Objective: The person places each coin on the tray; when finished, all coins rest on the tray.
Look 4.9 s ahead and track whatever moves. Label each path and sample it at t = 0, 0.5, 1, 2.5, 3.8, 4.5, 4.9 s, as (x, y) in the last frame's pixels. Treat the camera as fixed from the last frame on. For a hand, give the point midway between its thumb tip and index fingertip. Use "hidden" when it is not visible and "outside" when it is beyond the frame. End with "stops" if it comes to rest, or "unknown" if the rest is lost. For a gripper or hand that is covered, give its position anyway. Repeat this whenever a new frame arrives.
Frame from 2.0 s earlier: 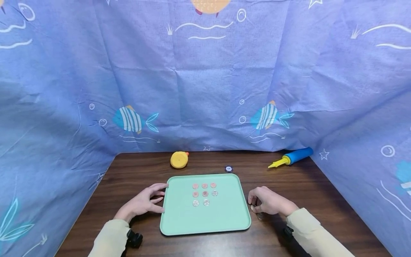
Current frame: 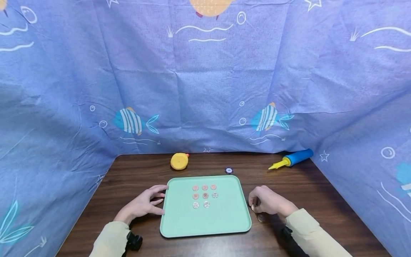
silver coin: (253, 207) (253, 205) (247, 194) (216, 200) stops
right hand: (253, 211) (252, 208) (246, 196) (215, 202) (215, 204) (231, 198) (248, 203)

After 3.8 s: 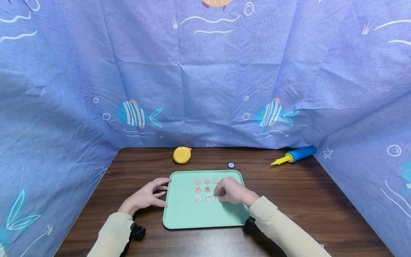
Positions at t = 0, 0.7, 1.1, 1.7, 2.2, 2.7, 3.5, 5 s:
silver coin: (263, 213) (263, 213) (263, 213) (262, 212) (261, 207) (260, 206) (257, 201) (224, 196)
right hand: (217, 199) (234, 193) (250, 198) (261, 214) (261, 210) (260, 210) (258, 203) (225, 198)

